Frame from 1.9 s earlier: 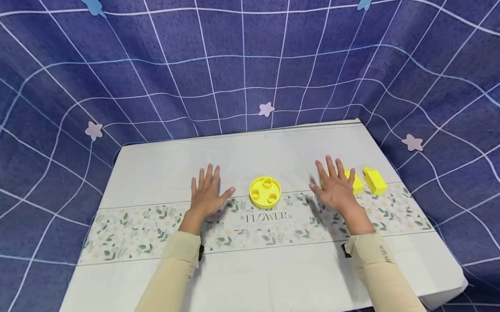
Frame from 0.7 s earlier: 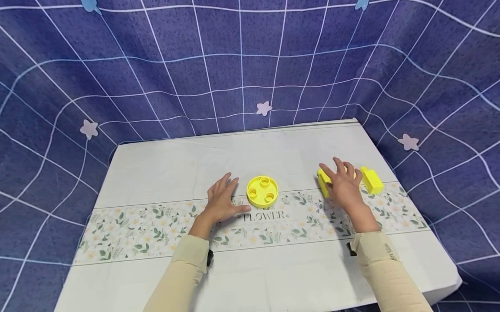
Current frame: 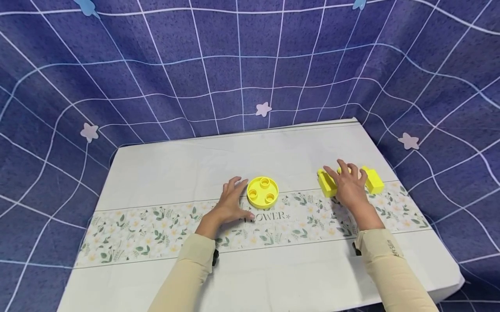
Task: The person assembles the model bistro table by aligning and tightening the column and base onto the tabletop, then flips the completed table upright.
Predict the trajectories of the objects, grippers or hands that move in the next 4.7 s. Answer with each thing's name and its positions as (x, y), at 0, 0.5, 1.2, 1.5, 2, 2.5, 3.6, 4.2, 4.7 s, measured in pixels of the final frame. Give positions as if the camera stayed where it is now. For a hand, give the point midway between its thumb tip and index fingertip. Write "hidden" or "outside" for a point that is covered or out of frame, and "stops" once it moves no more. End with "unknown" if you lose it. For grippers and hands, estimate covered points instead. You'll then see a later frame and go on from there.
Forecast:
yellow block-shaped table leg: (327, 183) (325, 184) (322, 187) (320, 189) (316, 186) (307, 183) (283, 182) (273, 187) (269, 191)
left hand: (246, 197) (251, 194) (255, 193) stops
right hand: (330, 176) (324, 179) (315, 189) (314, 188) (313, 184) (300, 182) (278, 180) (268, 184) (264, 189)

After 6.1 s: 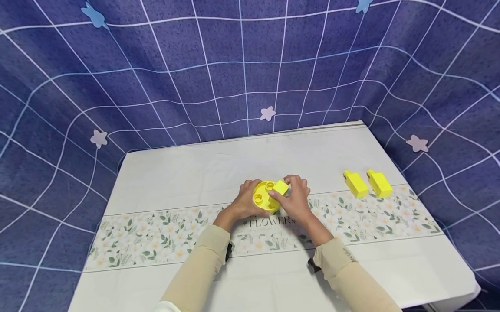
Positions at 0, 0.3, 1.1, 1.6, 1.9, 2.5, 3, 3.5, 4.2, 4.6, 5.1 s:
right hand: (271, 189) (270, 185) (274, 190) (271, 191) (276, 191) (267, 197) (265, 198) (262, 191) (267, 190) (269, 184) (273, 192)

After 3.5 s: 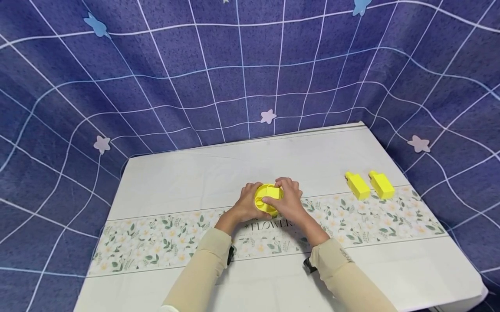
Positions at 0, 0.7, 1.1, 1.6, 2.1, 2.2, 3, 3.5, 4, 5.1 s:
right hand: (263, 194) (268, 192) (270, 187) (274, 194) (272, 195) (272, 194) (272, 202) (272, 201) (282, 194) (319, 187)

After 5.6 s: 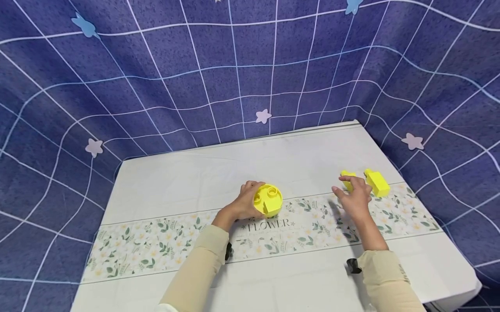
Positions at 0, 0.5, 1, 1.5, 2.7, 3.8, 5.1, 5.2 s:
yellow block-shaped table leg: (272, 206) (272, 207) (270, 207) (267, 206) (265, 206) stops
yellow block-shaped table leg: (352, 182) (352, 183) (352, 182) (352, 182) (350, 181) (340, 173) (322, 173) (321, 173)
right hand: (332, 183) (345, 181) (352, 181) (354, 185) (352, 184) (339, 175) (323, 175) (321, 175)

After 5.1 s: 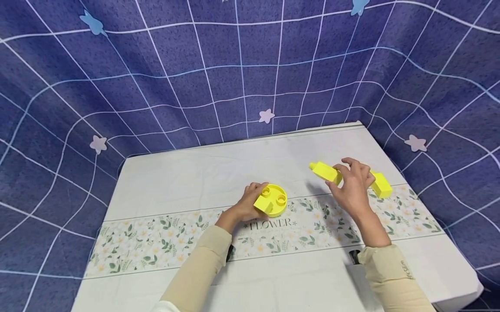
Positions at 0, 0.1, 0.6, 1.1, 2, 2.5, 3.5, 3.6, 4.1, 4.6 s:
yellow block-shaped table leg: (326, 172) (325, 173) (313, 177) (306, 183) (294, 193) (290, 199) (285, 197) (285, 197) (284, 197) (281, 199)
right hand: (326, 175) (324, 175) (313, 179) (304, 185) (292, 193) (287, 197) (275, 191) (276, 191) (275, 195) (272, 192)

